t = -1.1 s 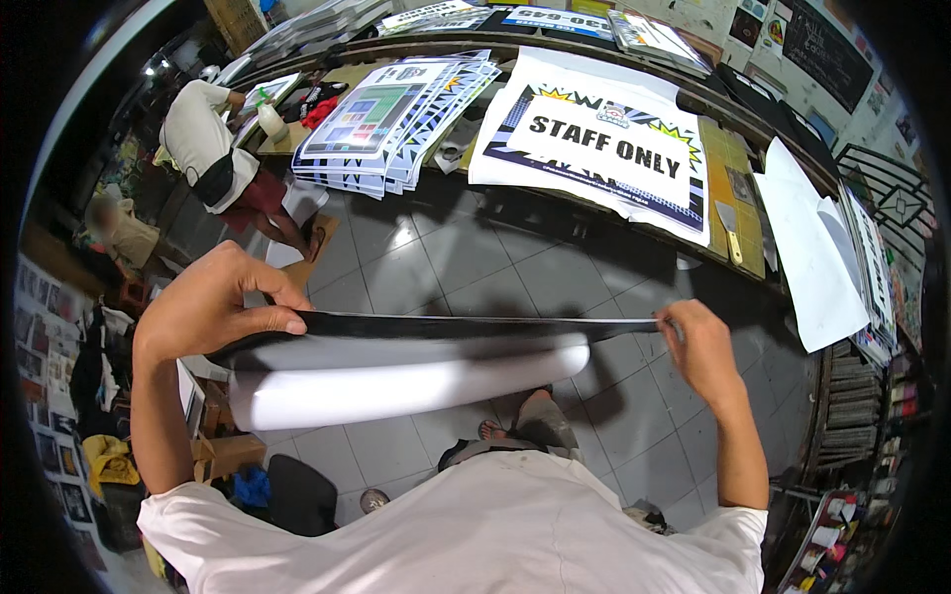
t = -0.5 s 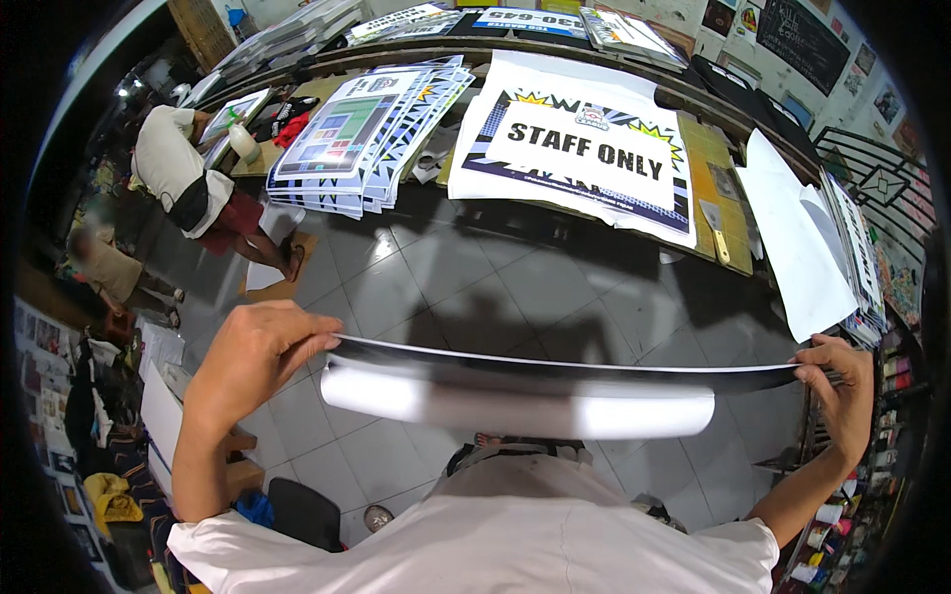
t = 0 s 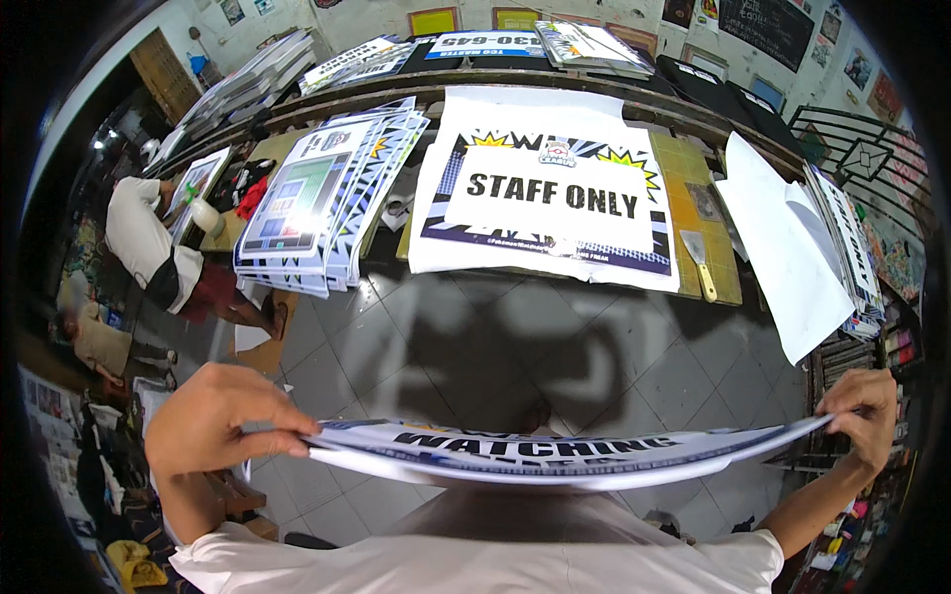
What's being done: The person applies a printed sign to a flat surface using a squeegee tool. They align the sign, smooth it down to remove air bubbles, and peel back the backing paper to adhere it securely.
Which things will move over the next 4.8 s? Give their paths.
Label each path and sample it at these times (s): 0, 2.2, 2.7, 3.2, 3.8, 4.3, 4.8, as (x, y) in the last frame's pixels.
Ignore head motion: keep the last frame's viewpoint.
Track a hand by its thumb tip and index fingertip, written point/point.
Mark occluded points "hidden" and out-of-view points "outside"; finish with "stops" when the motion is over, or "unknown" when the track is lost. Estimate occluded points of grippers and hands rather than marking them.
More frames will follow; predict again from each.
WATCHING AREA printed vinyl sign: (542, 451) (408, 51) (496, 57) (556, 60) (540, 39) (549, 18) (548, 101)
left hand: (303, 457)/(308, 431) (303, 0)/outside outside outside outside outside (431, 105)/(429, 111)

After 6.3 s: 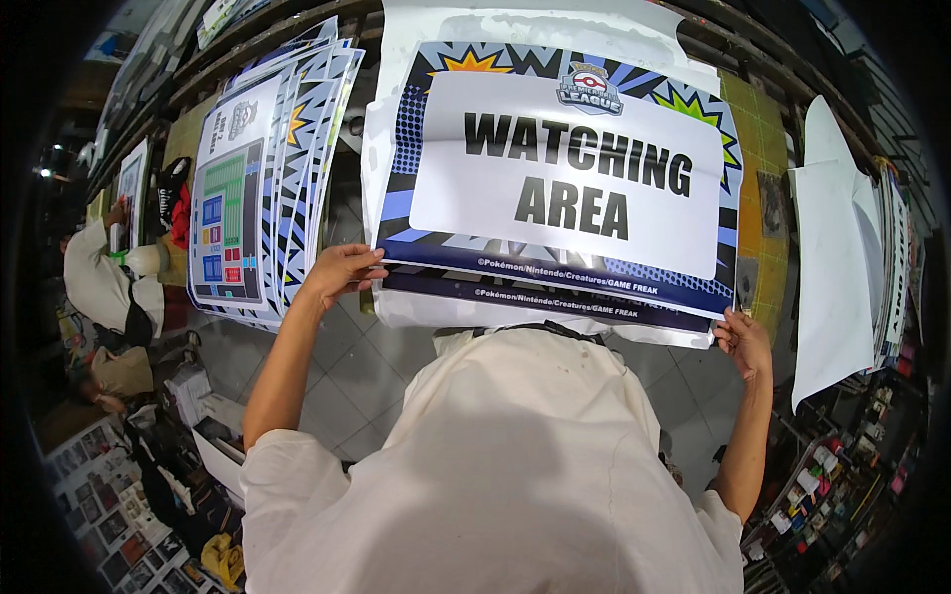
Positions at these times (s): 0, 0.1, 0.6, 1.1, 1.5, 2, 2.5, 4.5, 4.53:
WATCHING AREA printed vinyl sign: (572, 171) (573, 178) (570, 191) (569, 195) (570, 201) (572, 203) (572, 204) outside outside
left hand: (380, 251)/(376, 257) (383, 257)/(379, 265) (391, 270)/(384, 276) (388, 274)/(384, 282) (388, 276)/(384, 280) (387, 275)/(383, 279) (375, 274)/(369, 277) outside outside
right hand: (729, 310)/(725, 316) (727, 315)/(724, 320) (722, 325)/(720, 329) (723, 324)/(722, 331) (721, 328)/(719, 329) (715, 329)/(715, 329) (711, 328)/(708, 332) unknown

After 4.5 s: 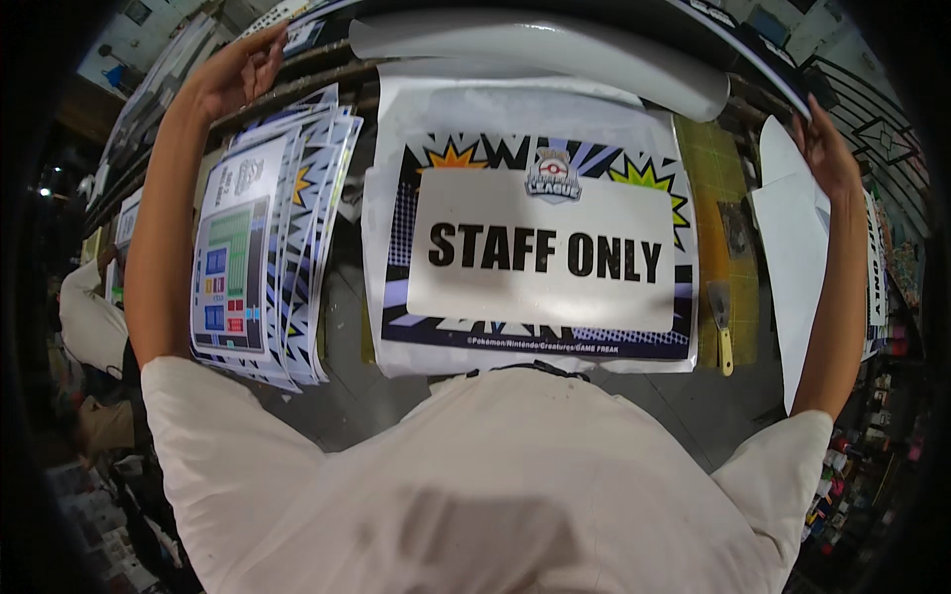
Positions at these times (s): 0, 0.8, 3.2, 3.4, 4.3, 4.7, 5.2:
WATCHING AREA printed vinyl sign: (542, 22) (537, 208) (361, 132) (308, 288) (322, 532) (359, 577) (369, 576)
left hand: (270, 31)/(277, 38) (363, 286)/(364, 290) (122, 324)/(135, 322) (135, 438)/(145, 425) outside outside outside
right hand: (806, 103)/(792, 95) (711, 294)/(709, 300) (813, 13)/(799, 24) (794, 25)/(798, 60) (626, 306)/(635, 279) (551, 261)/(556, 232) (535, 239)/(524, 215)

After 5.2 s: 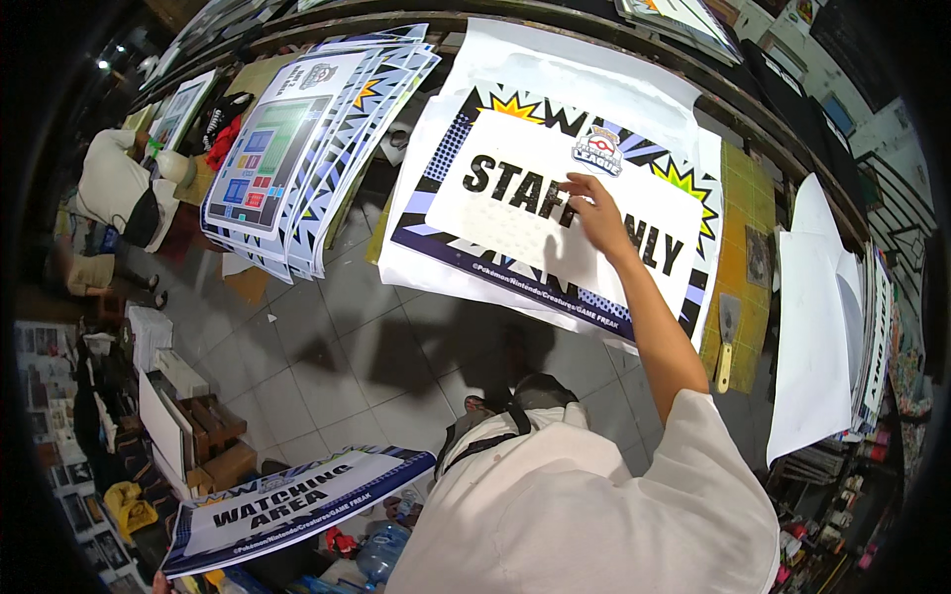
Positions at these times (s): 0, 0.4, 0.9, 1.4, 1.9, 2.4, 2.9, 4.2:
WATCHING AREA printed vinyl sign: (287, 499) (300, 511) (308, 516) (307, 515) (306, 513) (312, 522) (315, 525) (305, 520)
left hand: (156, 574)/(162, 571) outside outside outside outside outside outside outside
right hand: (572, 198)/(569, 175) (521, 179)/(507, 127) (518, 172)/(512, 127) (502, 176)/(500, 126) (510, 153)/(524, 122) (436, 372)/(431, 357) (446, 353)/(438, 331) (501, 265)/(517, 250)

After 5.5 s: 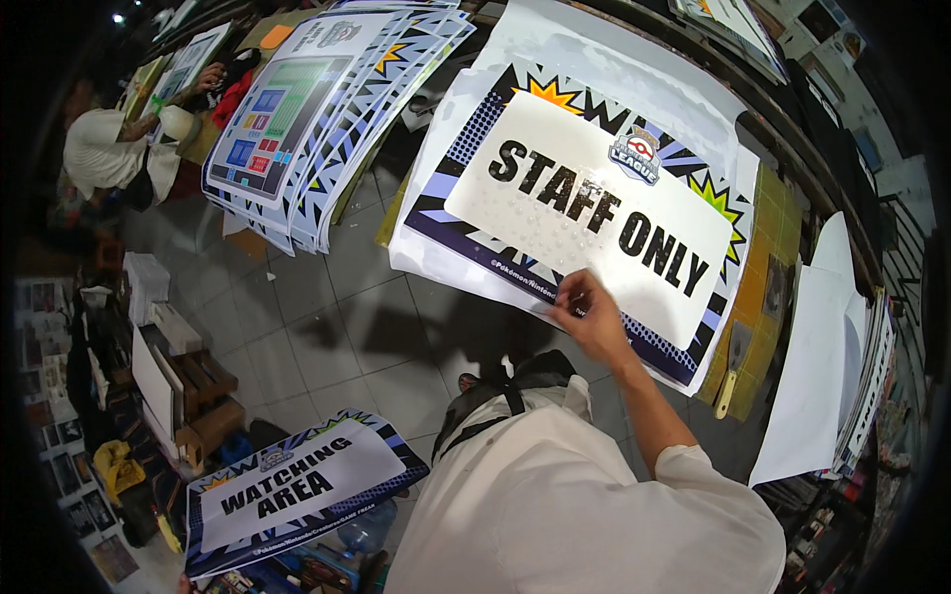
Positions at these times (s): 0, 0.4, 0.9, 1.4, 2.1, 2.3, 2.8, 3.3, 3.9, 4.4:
left hand: (179, 579)/(189, 580) (178, 571)/(187, 578) (176, 566)/(182, 567) (180, 573)/(186, 574) (182, 574)/(190, 579) (184, 573)/(192, 578) (185, 571)/(193, 573) (179, 561)/(187, 562) (179, 556)/(180, 550) (190, 563)/(192, 560)
right hand: (552, 309)/(560, 295) (511, 389)/(515, 365) (586, 281)/(599, 262) (588, 271)/(601, 256) (532, 349)/(554, 327) (542, 343)/(565, 320) (513, 396)/(520, 390) (561, 404)/(543, 420) (559, 389)/(549, 396) (538, 313)/(545, 298)

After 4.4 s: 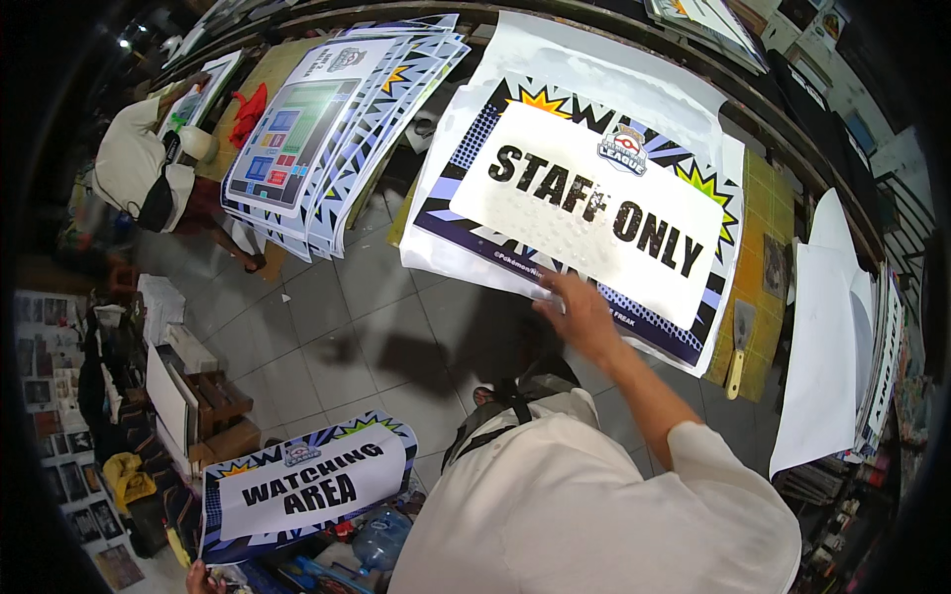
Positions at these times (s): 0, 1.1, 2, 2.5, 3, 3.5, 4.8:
WATCHING AREA printed vinyl sign: (312, 483) (332, 503) (293, 502) (294, 504) (305, 508) (320, 508) (345, 505)
left hand: (196, 563)/(199, 562) (218, 580)/(226, 585) (192, 570)/(196, 569) (165, 588)/(164, 578) outside/(164, 585) (176, 575)/(178, 570) (166, 514)/(168, 518)
right hand: (538, 299)/(545, 285) (511, 391)/(517, 375) (523, 378)/(536, 378) (443, 401)/(450, 395) (431, 466)/(432, 470) (492, 443)/(488, 438) (539, 531)/(542, 527)

